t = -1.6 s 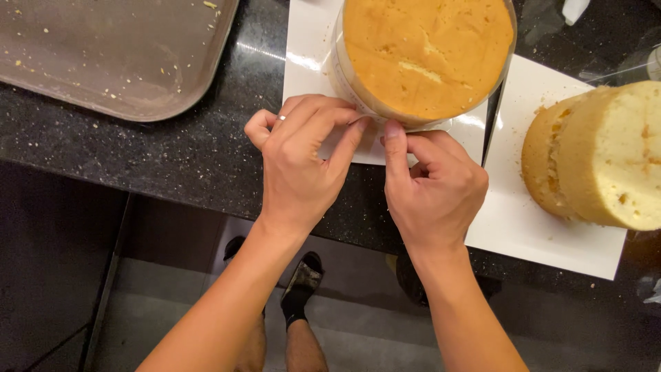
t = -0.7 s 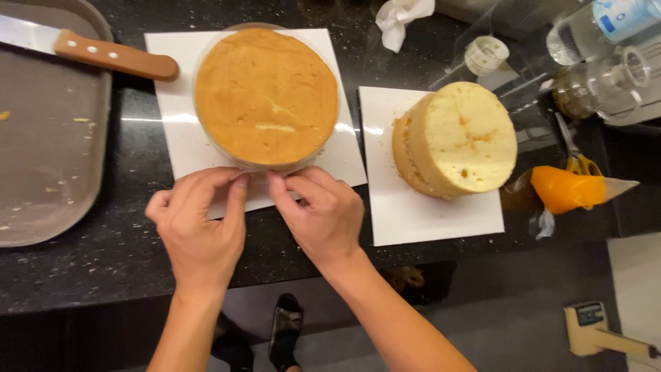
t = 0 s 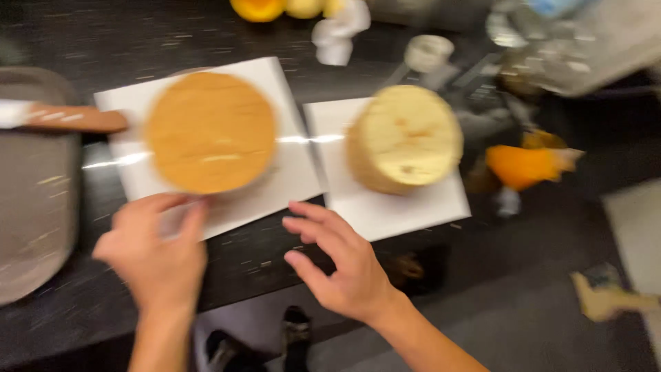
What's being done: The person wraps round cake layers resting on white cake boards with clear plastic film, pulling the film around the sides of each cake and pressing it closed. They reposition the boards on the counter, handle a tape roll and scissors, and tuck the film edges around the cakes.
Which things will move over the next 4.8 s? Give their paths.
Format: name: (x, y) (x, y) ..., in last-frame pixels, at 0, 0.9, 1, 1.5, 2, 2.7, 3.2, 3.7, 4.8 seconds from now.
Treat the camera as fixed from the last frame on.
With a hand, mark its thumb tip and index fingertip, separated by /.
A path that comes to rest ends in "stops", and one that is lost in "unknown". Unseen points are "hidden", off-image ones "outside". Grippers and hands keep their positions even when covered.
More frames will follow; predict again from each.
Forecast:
yellow-handled scissors: (537, 138) (556, 170) (544, 172) (417, 189) (260, 148) (250, 153) (391, 165) (638, 144) (515, 174)
small white tape backing scrap: hidden hidden hidden (206, 184) (194, 186) (197, 190) (205, 202) (240, 208) hidden
left hand: (200, 206)/(184, 206) (209, 190)/(192, 191) (209, 190)/(198, 191) (211, 197)/(205, 197) (202, 201)/(196, 199) (205, 201)/(198, 198) (210, 212)/(198, 210) (239, 217)/(231, 218) (454, 281)/(450, 271)
right hand: (291, 256)/(288, 222) (542, 165)/(540, 161) unknown

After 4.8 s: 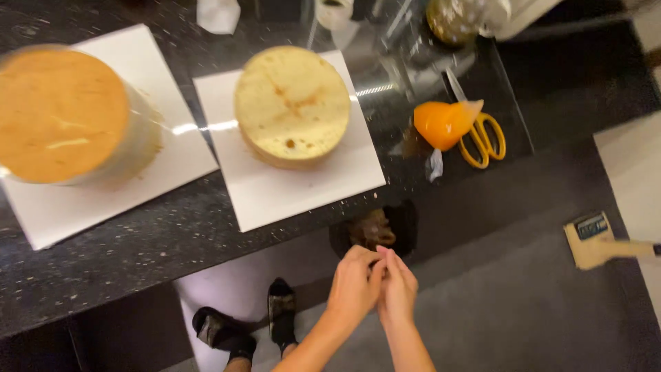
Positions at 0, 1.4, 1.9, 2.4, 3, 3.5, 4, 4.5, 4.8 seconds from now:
golden-topped cake on white board: (74, 122) (74, 122) (23, 100) (2, 94) (22, 93) (9, 93) stops
pale yellow cake on white board: (292, 112) (292, 112) (292, 112) (292, 112) (292, 112) (292, 112) (305, 136) (317, 156) (312, 149)
left hand: (383, 265)/(382, 254) outside outside outside outside (43, 251)/(8, 217) (215, 139)/(216, 144) (256, 55)/(261, 96) (306, 36)/(295, 84)
right hand: (392, 253)/(379, 249) (79, 212)/(109, 168) (61, 218)/(107, 176) (61, 213)/(96, 183) (82, 185)/(121, 167) (236, 216)/(246, 198) (365, 186)/(384, 178) (322, 262)/(337, 251) (282, 268)/(287, 251)

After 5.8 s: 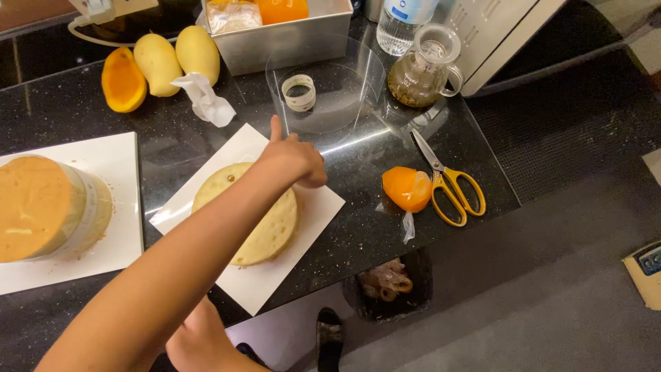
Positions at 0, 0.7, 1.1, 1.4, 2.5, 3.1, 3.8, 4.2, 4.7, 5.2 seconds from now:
pale yellow cake on white board: (251, 217) (232, 213) (232, 213) (232, 213) (247, 207) (235, 197) stops
clear plastic film strip: (327, 91) (354, 83) (311, 48) (201, 67) (258, 226) (258, 226) (257, 214) (255, 208) stops
left hand: (311, 172)/(312, 162) (345, 101)/(367, 133) (274, 130)/(275, 166) (148, 235)/(158, 268) (201, 272)/(203, 255) (232, 290)/(234, 259) (214, 274)/(215, 257) (220, 271)/(226, 256) (236, 260)/(240, 245) (241, 261)/(244, 246)
right hand: (153, 307)/(151, 287) (386, 73)/(392, 66) (408, 47)/(411, 48) (338, 113)/(340, 114) (327, 223)/(333, 217) (326, 226)/(332, 208) (301, 246)/(301, 238) (273, 249)/(274, 240) (267, 246)/(268, 239) (270, 245)/(274, 242)

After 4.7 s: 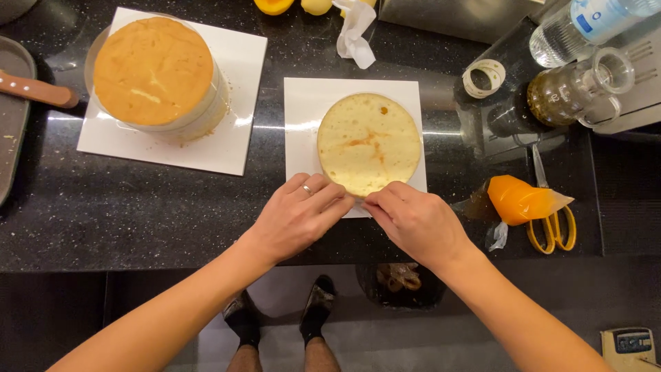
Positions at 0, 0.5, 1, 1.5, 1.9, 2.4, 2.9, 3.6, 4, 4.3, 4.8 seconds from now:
clear plastic film strip: (367, 160) (367, 159) (364, 159) (362, 160) (361, 159) (359, 160) (359, 160) (359, 159) (356, 157) (353, 156) (349, 154)
left hand: (335, 209)/(348, 196) (338, 212)/(348, 198) (345, 215)/(359, 195) (344, 213)/(359, 193) (352, 207)/(351, 199) (353, 210)/(354, 199) (353, 208)/(355, 199) (355, 208)/(355, 200) (356, 207)/(359, 201) (353, 207)/(354, 200) (347, 205)/(345, 200)
right hand: (368, 208)/(374, 201) (376, 208)/(387, 206) (371, 207)/(384, 209) (372, 216)/(377, 210) (370, 215)/(396, 224) (364, 205)/(394, 222) (372, 203)/(405, 221) (390, 196)/(422, 213) (380, 199)/(409, 217) (377, 204)/(390, 212) (367, 199)/(375, 206)

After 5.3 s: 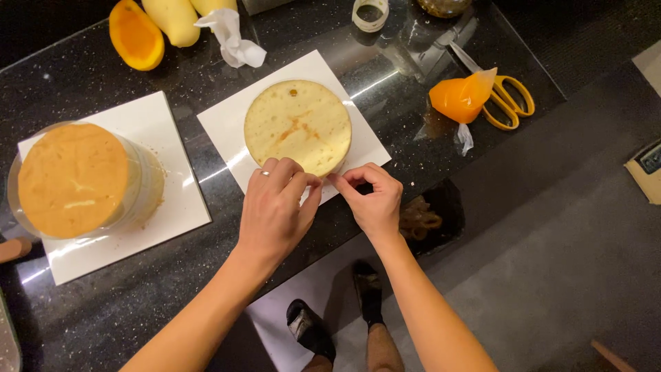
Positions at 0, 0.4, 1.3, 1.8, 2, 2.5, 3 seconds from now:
small white tape backing scrap: hidden hidden (325, 187) (375, 185) (429, 214) hidden hidden
left hand: (317, 189)/(313, 186) (315, 190)/(310, 185) (317, 191)/(312, 186) (314, 188)/(310, 178) (315, 193)/(303, 178) (284, 237)/(265, 241) (395, 160)/(376, 143)
right hand: (335, 175)/(345, 178) (339, 178)/(346, 180) (330, 181)/(331, 181) (377, 196)/(380, 198) (430, 222)/(428, 222) (426, 230)/(426, 232) (411, 156)/(409, 147)

